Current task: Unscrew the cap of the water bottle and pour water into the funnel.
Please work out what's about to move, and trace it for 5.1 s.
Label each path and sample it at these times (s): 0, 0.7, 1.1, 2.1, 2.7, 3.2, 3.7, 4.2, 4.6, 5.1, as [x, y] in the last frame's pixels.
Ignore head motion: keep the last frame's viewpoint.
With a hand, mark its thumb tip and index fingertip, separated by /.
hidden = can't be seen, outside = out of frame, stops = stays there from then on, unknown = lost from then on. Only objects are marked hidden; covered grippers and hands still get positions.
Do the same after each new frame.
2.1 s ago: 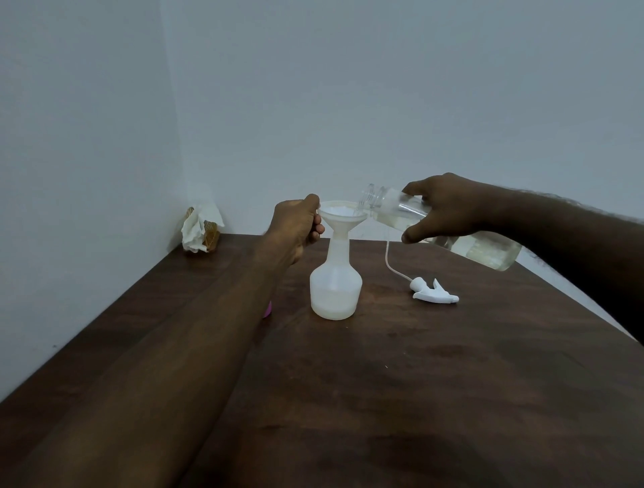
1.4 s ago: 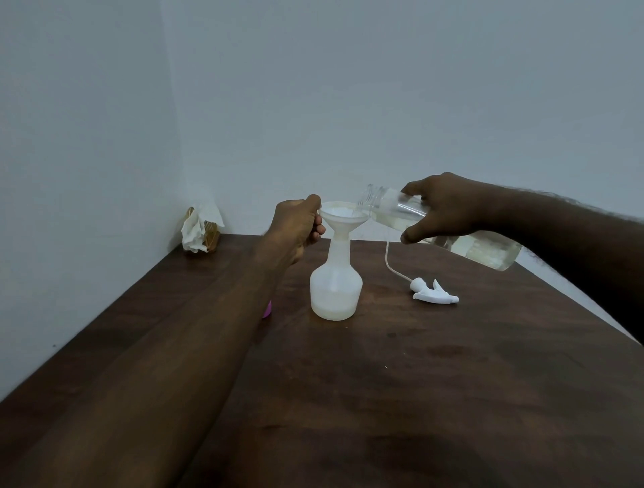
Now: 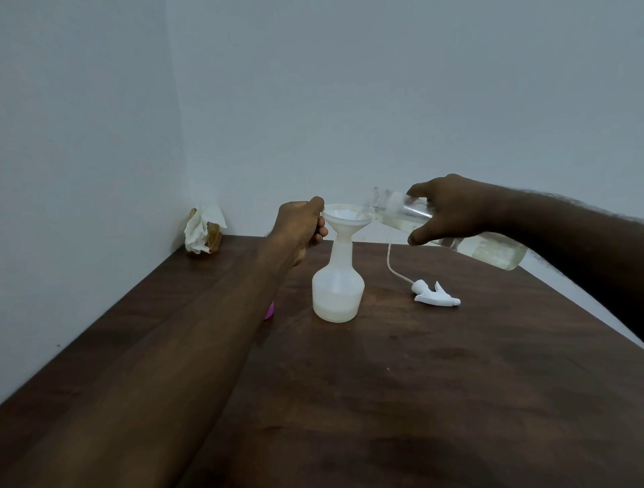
clear water bottle: [446, 227] [444, 225] [444, 226] [442, 224] [443, 221] [443, 220] [442, 217] stops
right hand: [407, 239]/[403, 201] [404, 238]/[399, 200] [404, 238]/[398, 199] [404, 236]/[398, 199] [406, 234]/[398, 196] [406, 232]/[396, 194] [406, 231]/[394, 192] stops

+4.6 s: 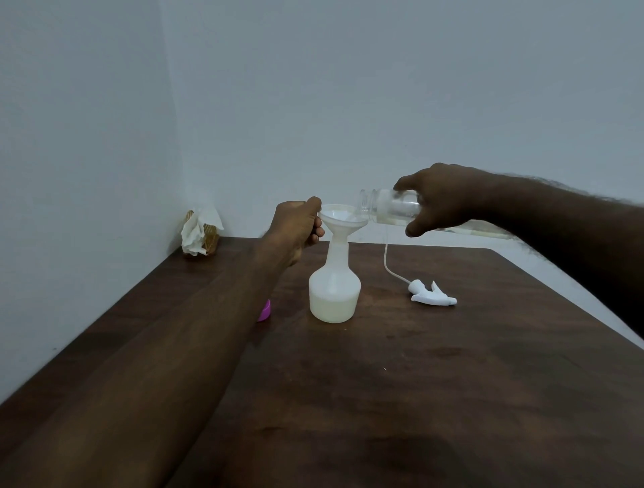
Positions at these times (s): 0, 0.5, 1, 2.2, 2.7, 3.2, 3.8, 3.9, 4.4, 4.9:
clear water bottle: [438, 213] [437, 212] [437, 211] [435, 202] [428, 182] [414, 161] [393, 156] [396, 154] [411, 164] [420, 188]
right hand: [403, 228]/[389, 192] [404, 226]/[388, 190] [404, 226]/[387, 190] [410, 221]/[389, 183] [414, 199]/[396, 170] [405, 180]/[381, 158] [394, 176]/[364, 155] [398, 174]/[369, 158] [403, 189]/[381, 158] [399, 204]/[406, 168]

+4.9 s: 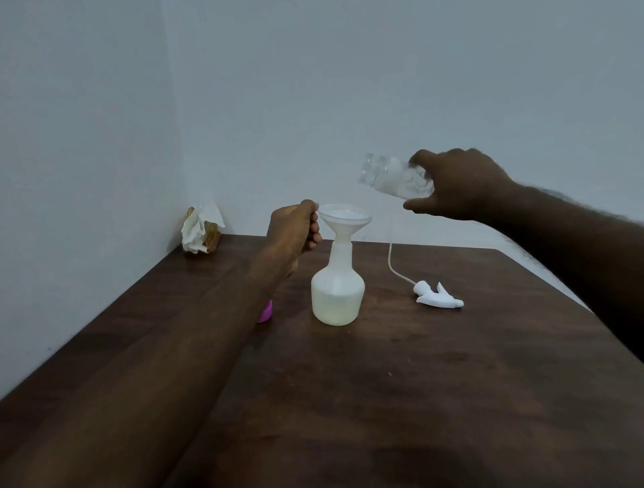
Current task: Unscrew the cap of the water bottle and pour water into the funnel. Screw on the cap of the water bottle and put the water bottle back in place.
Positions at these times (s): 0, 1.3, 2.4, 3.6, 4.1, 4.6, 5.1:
clear water bottle: [428, 186] [289, 278] [288, 277] [284, 276] stops
purple bottle cap: [266, 312] [252, 288] [282, 197] [276, 214] stops
left hand: [315, 207]/[315, 219] [265, 285]/[254, 268] [286, 224]/[272, 195] [304, 255]/[289, 226] [297, 254]/[289, 229] [295, 257]/[285, 230] [299, 259]/[292, 233]
right hand: [406, 202]/[414, 166] [260, 286]/[291, 255] [287, 200]/[283, 181] [282, 212]/[271, 188] [291, 230]/[259, 199] [276, 228]/[249, 203] [270, 225]/[258, 211]

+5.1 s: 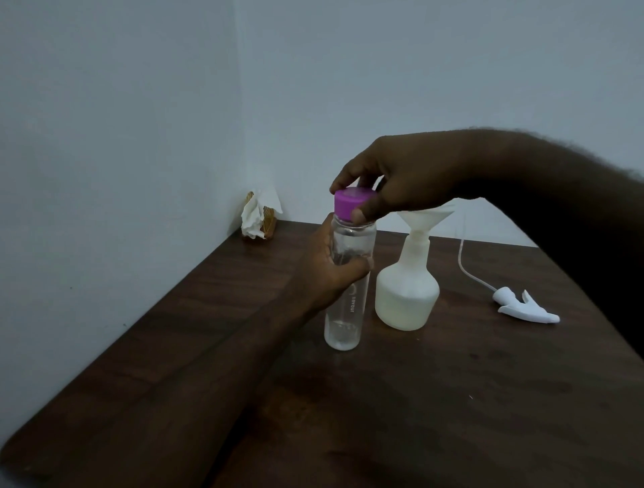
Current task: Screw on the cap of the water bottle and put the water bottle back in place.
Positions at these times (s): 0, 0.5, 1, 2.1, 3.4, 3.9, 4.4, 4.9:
clear water bottle: [348, 277] [348, 276] [348, 276] [348, 276] [350, 276] [345, 274] [316, 274] [314, 242]
purple bottle cap: [354, 204] [354, 204] [353, 204] [355, 210] [354, 202] [344, 200] [288, 214] [323, 188]
left hand: [372, 256]/[364, 226] [373, 255]/[360, 223] [373, 257]/[360, 230] [371, 255]/[358, 224] [378, 256]/[359, 222] [367, 250]/[346, 215] [328, 272]/[296, 206] [332, 246]/[304, 216]
right hand: [345, 216]/[330, 200] [334, 208]/[343, 201] [345, 210]/[330, 204] [306, 187]/[381, 190] [323, 208]/[327, 206] [316, 209]/[329, 193] [312, 263]/[329, 239] [304, 270]/[306, 258]

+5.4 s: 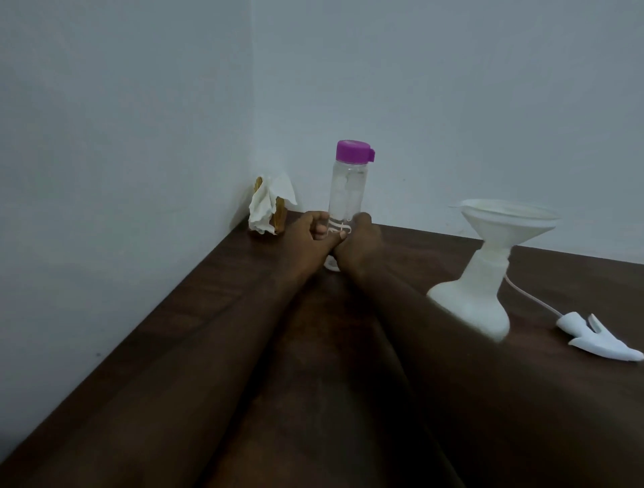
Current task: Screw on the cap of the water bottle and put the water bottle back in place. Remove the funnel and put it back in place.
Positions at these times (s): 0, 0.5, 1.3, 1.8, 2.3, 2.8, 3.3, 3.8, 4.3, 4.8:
clear water bottle: [344, 208] [353, 185] [350, 185] [356, 181] stops
purple bottle cap: [354, 152] [361, 136] [358, 135] [363, 135] stops
white plastic funnel: [505, 223] [505, 223] [505, 223] [505, 223] [505, 223] [492, 219] [506, 210] [495, 211] [497, 210] [486, 213]
left hand: [341, 232]/[328, 217] [337, 228]/[336, 216] [333, 229]/[336, 222] [354, 256]/[356, 263] [428, 235]/[418, 258] [463, 204]/[464, 226] [548, 231]/[533, 277] [473, 316]/[441, 269] [482, 350]/[443, 278] [483, 352]/[440, 282]
right hand: [333, 240]/[352, 224] [341, 210]/[360, 203] [342, 219]/[363, 211] [354, 239]/[354, 243] [528, 242]/[514, 272] [564, 199]/[562, 232] [545, 216]/[541, 240] [572, 215]/[571, 206] [570, 215]/[570, 200] [563, 209]/[563, 193]

